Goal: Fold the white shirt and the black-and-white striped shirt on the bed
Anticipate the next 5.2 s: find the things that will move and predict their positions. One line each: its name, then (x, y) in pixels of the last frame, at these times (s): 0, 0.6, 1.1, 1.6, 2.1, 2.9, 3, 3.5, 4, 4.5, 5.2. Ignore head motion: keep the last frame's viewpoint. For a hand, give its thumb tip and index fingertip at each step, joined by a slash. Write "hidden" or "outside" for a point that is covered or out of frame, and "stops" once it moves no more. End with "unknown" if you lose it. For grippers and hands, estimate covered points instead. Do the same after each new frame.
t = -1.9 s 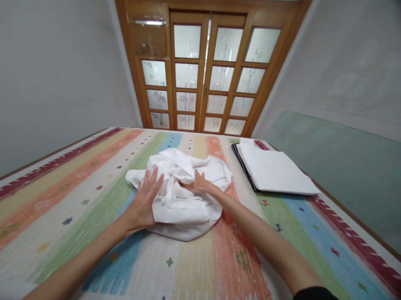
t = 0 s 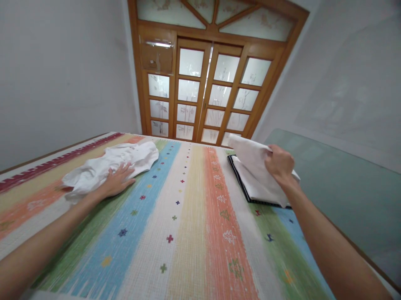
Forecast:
white shirt: (260, 163) (205, 213) (205, 214) (196, 198) (192, 202) (186, 195) (187, 195) (192, 203) (185, 209) (204, 187) (217, 175)
left hand: (134, 179)/(134, 172) (184, 182)/(188, 187) (190, 180)/(189, 182) (174, 162)/(174, 164) (187, 167)/(183, 165) (176, 163)/(177, 156) (179, 163)/(180, 151) (192, 170)/(197, 149) (185, 166)/(184, 145) (183, 158)/(175, 163) (179, 140)/(173, 145)
right hand: (269, 154)/(265, 150) (207, 165)/(209, 171) (196, 177)/(193, 172) (208, 163)/(206, 166) (197, 168)/(195, 167) (218, 174)/(218, 176) (219, 170)/(218, 171) (206, 168)/(191, 158) (207, 164)/(200, 166) (222, 143)/(225, 148) (229, 135)/(236, 140)

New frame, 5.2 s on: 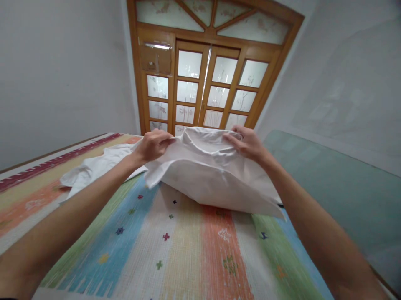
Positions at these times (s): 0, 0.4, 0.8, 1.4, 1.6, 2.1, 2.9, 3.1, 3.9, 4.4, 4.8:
white shirt: (210, 172) (197, 223) (198, 230) (197, 220) (197, 224) (197, 230) (195, 227) stops
left hand: (175, 139)/(170, 145) (168, 164)/(161, 168) (181, 185)/(184, 181) (188, 170)/(185, 173) (189, 172)/(186, 177) (189, 190)/(191, 194) (189, 189)/(191, 189) (187, 187)/(190, 189) (186, 187)/(189, 188) (188, 189)/(189, 189) (189, 189)/(191, 188)
right hand: (223, 135)/(230, 140) (213, 184)/(212, 169) (209, 205)/(216, 202) (236, 156)/(233, 154) (215, 166)/(213, 163) (190, 188)/(192, 189) (194, 186)/(196, 190) (193, 186)/(195, 190) (190, 187)/(191, 191) stops

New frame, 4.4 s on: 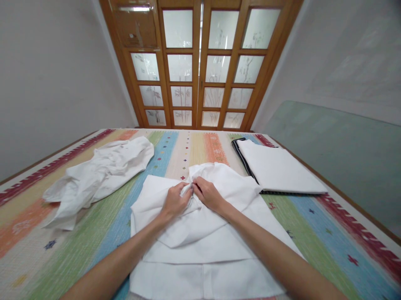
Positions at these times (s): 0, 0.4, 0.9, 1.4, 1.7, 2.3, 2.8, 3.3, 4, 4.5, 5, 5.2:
left hand: (192, 190)/(194, 189) (194, 190)/(196, 188) (190, 186)/(190, 184) (172, 162)/(169, 164) (180, 168)/(176, 169) (193, 186)/(195, 178) (190, 185)/(195, 188) (192, 192)/(194, 198) (197, 192)/(193, 195) (194, 199)/(196, 199) (195, 189)/(194, 191) (193, 183)/(193, 186)
right hand: (194, 186)/(194, 190) (194, 186)/(197, 189) (208, 170)/(208, 177) (216, 152)/(216, 161) (192, 184)/(203, 190) (199, 181)/(200, 188) (196, 182)/(199, 189) (196, 188)/(200, 196) (200, 186)/(192, 178) (200, 197)/(200, 196) (200, 188)/(200, 190) (200, 182)/(201, 187)

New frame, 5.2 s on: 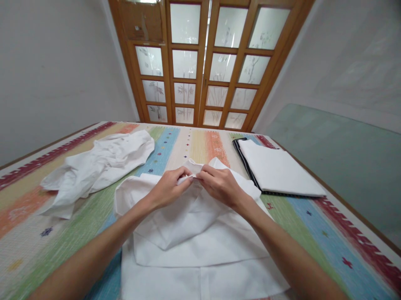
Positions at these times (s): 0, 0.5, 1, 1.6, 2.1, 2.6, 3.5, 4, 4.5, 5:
white shirt: (199, 230) (199, 231) (198, 231) (198, 225) (198, 216) (193, 208) (193, 204) (193, 205) (193, 191) (188, 208)
left hand: (193, 178)/(193, 181) (192, 175)/(195, 179) (193, 177)/(195, 180) (175, 160)/(175, 162) (160, 148)/(160, 148) (139, 140)/(139, 141) (159, 163)/(160, 159) (161, 166)/(166, 164) (169, 167)/(174, 164) (178, 171)/(181, 163)
right hand: (200, 177)/(200, 183) (196, 177)/(200, 183) (199, 177)/(202, 182) (215, 161)/(230, 166) (209, 171)/(209, 169) (240, 183)/(242, 190) unknown

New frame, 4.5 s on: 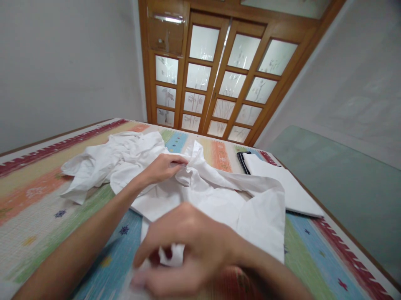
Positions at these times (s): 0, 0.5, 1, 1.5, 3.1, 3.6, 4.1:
white shirt: (204, 193) (197, 208) stops
left hand: (184, 167)/(187, 166) (193, 172)/(195, 166) (190, 172)/(194, 175) (191, 174)/(194, 177) (198, 177)/(194, 182) stops
right hand: (154, 237)/(158, 244) (195, 165)/(199, 174) (195, 173)/(198, 180) (193, 175)/(197, 182) (197, 168)/(200, 179) stops

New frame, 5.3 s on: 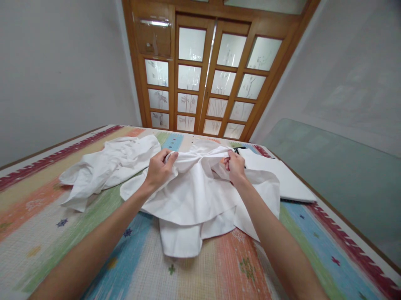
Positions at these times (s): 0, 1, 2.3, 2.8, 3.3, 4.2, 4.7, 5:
white shirt: (197, 193) (198, 207) (196, 208) (198, 206) (196, 193) (196, 199) stops
left hand: (177, 153)/(174, 161) (201, 180)/(195, 180) (201, 183)/(199, 186) (196, 176)/(191, 178) (177, 154)/(175, 157) (201, 187)/(197, 182) (202, 181)/(200, 186) (204, 184)/(201, 188)
right hand: (227, 148)/(226, 157) (202, 173)/(207, 185) (199, 174)/(204, 191) (206, 164)/(210, 182) (215, 159)/(214, 166) (199, 174)/(204, 185) (205, 174)/(208, 183) (206, 177)/(207, 182)

